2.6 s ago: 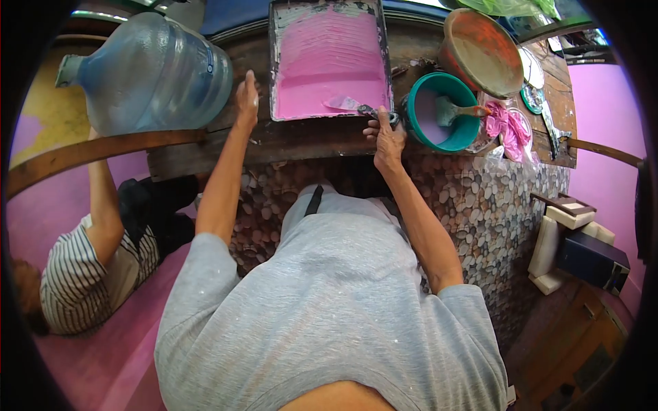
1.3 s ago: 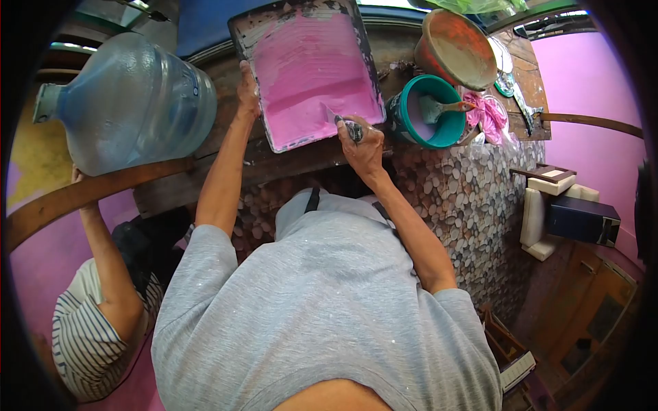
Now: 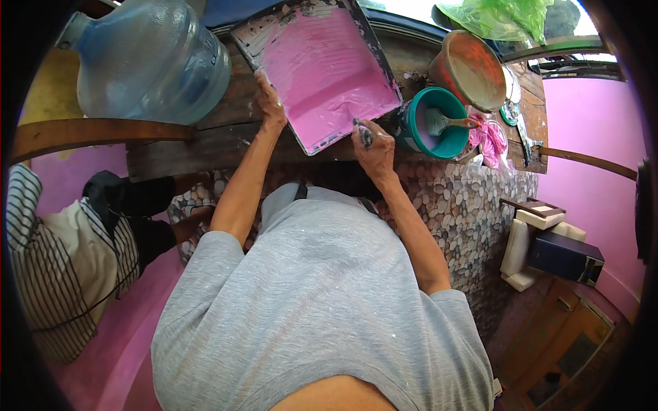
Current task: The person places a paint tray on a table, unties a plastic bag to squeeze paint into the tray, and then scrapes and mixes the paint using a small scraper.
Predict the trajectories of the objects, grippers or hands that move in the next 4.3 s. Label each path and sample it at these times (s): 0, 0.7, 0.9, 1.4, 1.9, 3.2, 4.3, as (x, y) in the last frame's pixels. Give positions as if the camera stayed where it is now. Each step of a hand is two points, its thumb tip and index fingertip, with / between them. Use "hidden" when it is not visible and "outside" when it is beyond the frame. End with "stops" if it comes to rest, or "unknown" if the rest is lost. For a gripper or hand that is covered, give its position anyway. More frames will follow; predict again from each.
small paint scraper: (357, 122) (334, 134) (330, 136) (326, 145) (341, 131) (371, 121) (384, 119)
right hand: (358, 128)/(364, 122) (339, 142)/(343, 133) (334, 147)/(337, 137) (328, 151)/(331, 140) (341, 142)/(345, 132) (374, 126)/(378, 122) (381, 122)/(386, 120)

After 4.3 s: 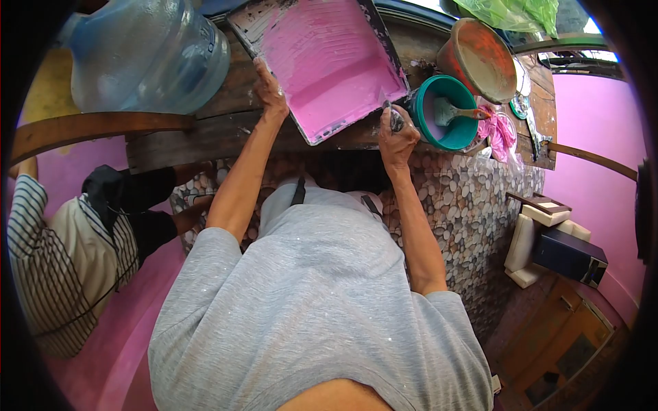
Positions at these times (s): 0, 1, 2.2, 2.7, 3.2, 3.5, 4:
small paint scraper: (389, 107) (382, 92) (363, 115) (376, 105) (380, 102) (387, 99) (381, 95)
right hand: (386, 110)/(391, 108) (384, 94)/(389, 90) (361, 124)/(367, 113) (375, 113)/(382, 106) (382, 109)/(386, 103) (386, 104)/(390, 101) (384, 101)/(389, 95)

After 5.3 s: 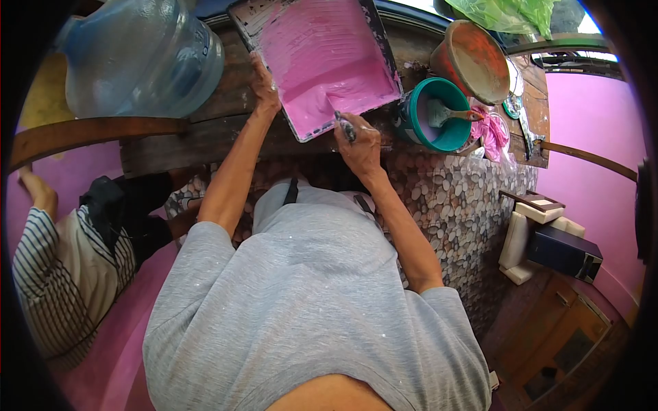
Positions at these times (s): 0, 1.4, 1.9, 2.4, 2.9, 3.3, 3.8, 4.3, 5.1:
small paint scraper: (338, 116) (345, 120) (348, 120) (355, 116) (344, 119) (344, 119) (329, 124) (346, 101) (343, 107)
left hand: (252, 54)/(272, 46) (251, 57)/(270, 51) (252, 57)/(269, 51) (254, 56)/(270, 51) (253, 56)/(265, 53) (253, 58)/(271, 56) (253, 62)/(269, 61) (258, 59)/(267, 57) (261, 53)/(261, 52)
right hand: (341, 123)/(346, 113) (348, 129)/(353, 119) (350, 126)/(356, 117) (360, 123)/(364, 117) (345, 127)/(351, 119) (345, 128)/(349, 118) (336, 130)/(340, 121) (350, 107)/(354, 100) (344, 113)/(349, 105)

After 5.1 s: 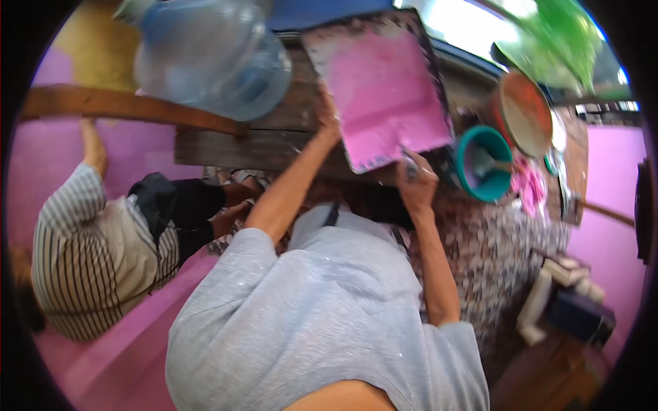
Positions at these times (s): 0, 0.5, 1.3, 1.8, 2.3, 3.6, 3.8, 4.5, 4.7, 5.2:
black paint tray with pink paint: (379, 90) (386, 100) (386, 102) (392, 103) (392, 102) (378, 108) (377, 106) (396, 106) (396, 103) (388, 94)
small paint scraper: (404, 153) (414, 155) (441, 152) (441, 154) (441, 159) (436, 156) (434, 163) (437, 170) stops
left hand: (334, 85)/(332, 81) (323, 85)/(342, 82) (323, 85)/(340, 81) (332, 79)/(348, 78) (337, 71)/(351, 72) (332, 76)/(338, 74) (336, 78)/(341, 74) (352, 86)/(372, 78) (346, 82)/(368, 78) (339, 81)/(351, 78)
right hand: (404, 160)/(410, 152) (420, 163)/(423, 159) (444, 158)/(445, 158) (447, 162)/(449, 161) (446, 166)/(451, 164) (434, 170)/(448, 161) (432, 182)/(449, 165) (397, 247)/(409, 238) (387, 259)/(395, 250) (419, 194)/(442, 193)

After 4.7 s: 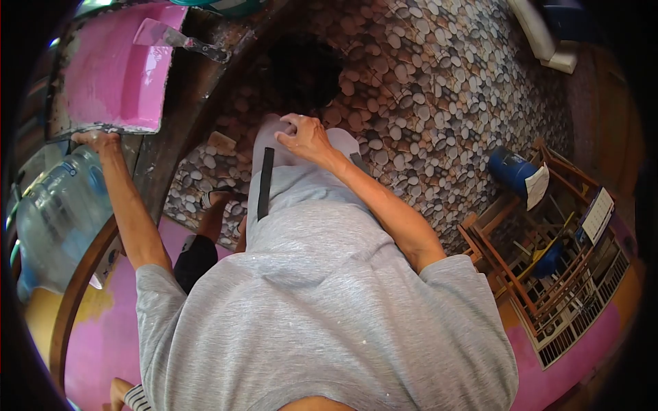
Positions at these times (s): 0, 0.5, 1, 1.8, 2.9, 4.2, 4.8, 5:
black paint tray with pink paint: (116, 69) (113, 71) (112, 72) (111, 74) (103, 83) (99, 87) stops
small paint scraper: (181, 40) (181, 40) (188, 49) (173, 41) (131, 74) (114, 116) (119, 105) (114, 102)
right hand: (278, 138)/(285, 118) (212, 64)/(225, 31) (202, 74)/(206, 65) (191, 67)/(198, 48) (152, 76)/(150, 65) (133, 114)/(130, 98) (137, 104)/(135, 91) (131, 101)/(132, 87)

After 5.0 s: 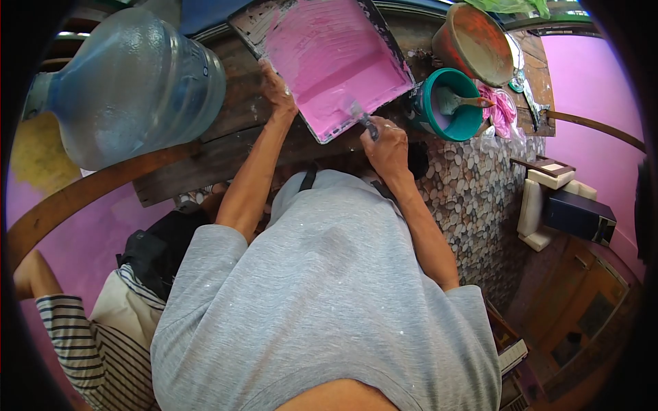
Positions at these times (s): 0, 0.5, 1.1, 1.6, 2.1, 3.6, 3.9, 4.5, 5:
small paint scraper: (360, 115) (342, 127) (351, 122) (360, 107) (379, 108) (407, 86) (404, 88) (404, 88) (394, 88)
right hand: (367, 131)/(372, 121) (347, 135)/(352, 130) (355, 132)/(358, 124) (368, 122)/(372, 113) (383, 120)/(387, 112) (406, 93)/(411, 86) (404, 97)/(407, 87) stops

